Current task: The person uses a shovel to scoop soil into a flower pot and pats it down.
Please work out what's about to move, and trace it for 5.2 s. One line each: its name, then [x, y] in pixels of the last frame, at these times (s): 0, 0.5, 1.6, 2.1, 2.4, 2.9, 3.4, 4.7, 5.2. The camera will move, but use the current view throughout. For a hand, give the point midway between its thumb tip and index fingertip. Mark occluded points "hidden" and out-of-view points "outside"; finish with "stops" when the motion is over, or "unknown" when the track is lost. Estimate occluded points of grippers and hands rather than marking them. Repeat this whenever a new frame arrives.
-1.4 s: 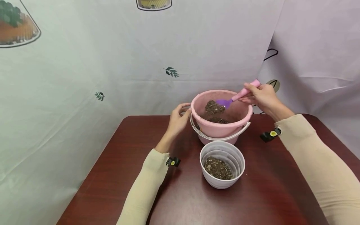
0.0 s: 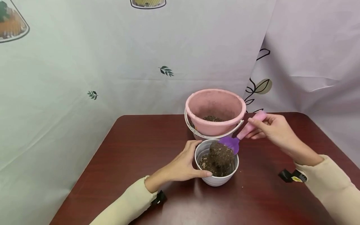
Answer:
small shovel with purple blade and pink handle: [238, 138] [233, 141] [244, 116] [232, 92] [218, 100] [212, 106] stops
left hand: [206, 158] [206, 159] [191, 150] [182, 105] [184, 102] [185, 103] stops
right hand: [248, 124] [239, 130] [256, 105] [240, 81] [220, 89] [212, 99] [209, 104] [208, 104] [214, 98]

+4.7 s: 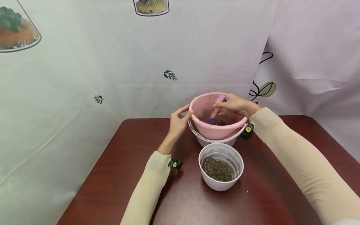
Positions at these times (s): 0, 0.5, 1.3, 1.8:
small shovel with purple blade and pink handle: [214, 113] [216, 112] [227, 102] hidden
right hand: [211, 108] [217, 102] [231, 94] unknown

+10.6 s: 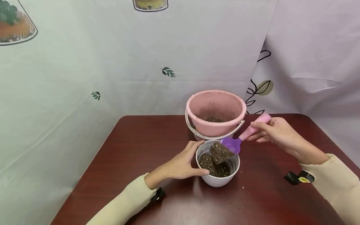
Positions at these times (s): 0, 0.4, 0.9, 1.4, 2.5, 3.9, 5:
small shovel with purple blade and pink handle: [241, 138] [238, 138] [239, 133] [238, 132] [216, 102] [211, 110] [213, 108]
left hand: [205, 156] [205, 158] [205, 158] [203, 158] [184, 104] [187, 105] [186, 106]
right hand: [248, 128] [245, 129] [245, 126] [245, 123] [219, 93] [208, 109] [215, 99]

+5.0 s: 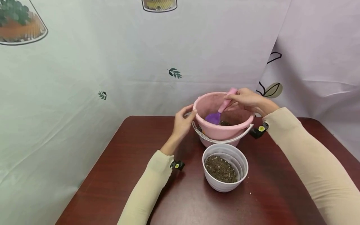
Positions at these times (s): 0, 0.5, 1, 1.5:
small shovel with purple blade and pink handle: [220, 110] [227, 107] [234, 105] hidden
right hand: [223, 101] [233, 97] [240, 95] unknown

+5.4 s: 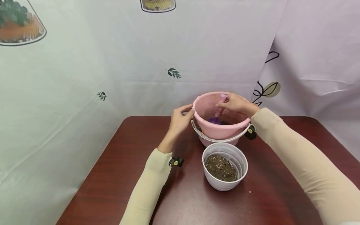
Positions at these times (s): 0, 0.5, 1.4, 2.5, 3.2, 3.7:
small shovel with purple blade and pink handle: [218, 112] [219, 114] [217, 113] [228, 105] [236, 102] hidden
right hand: [215, 108] [215, 112] [214, 113] [232, 97] [244, 94] unknown

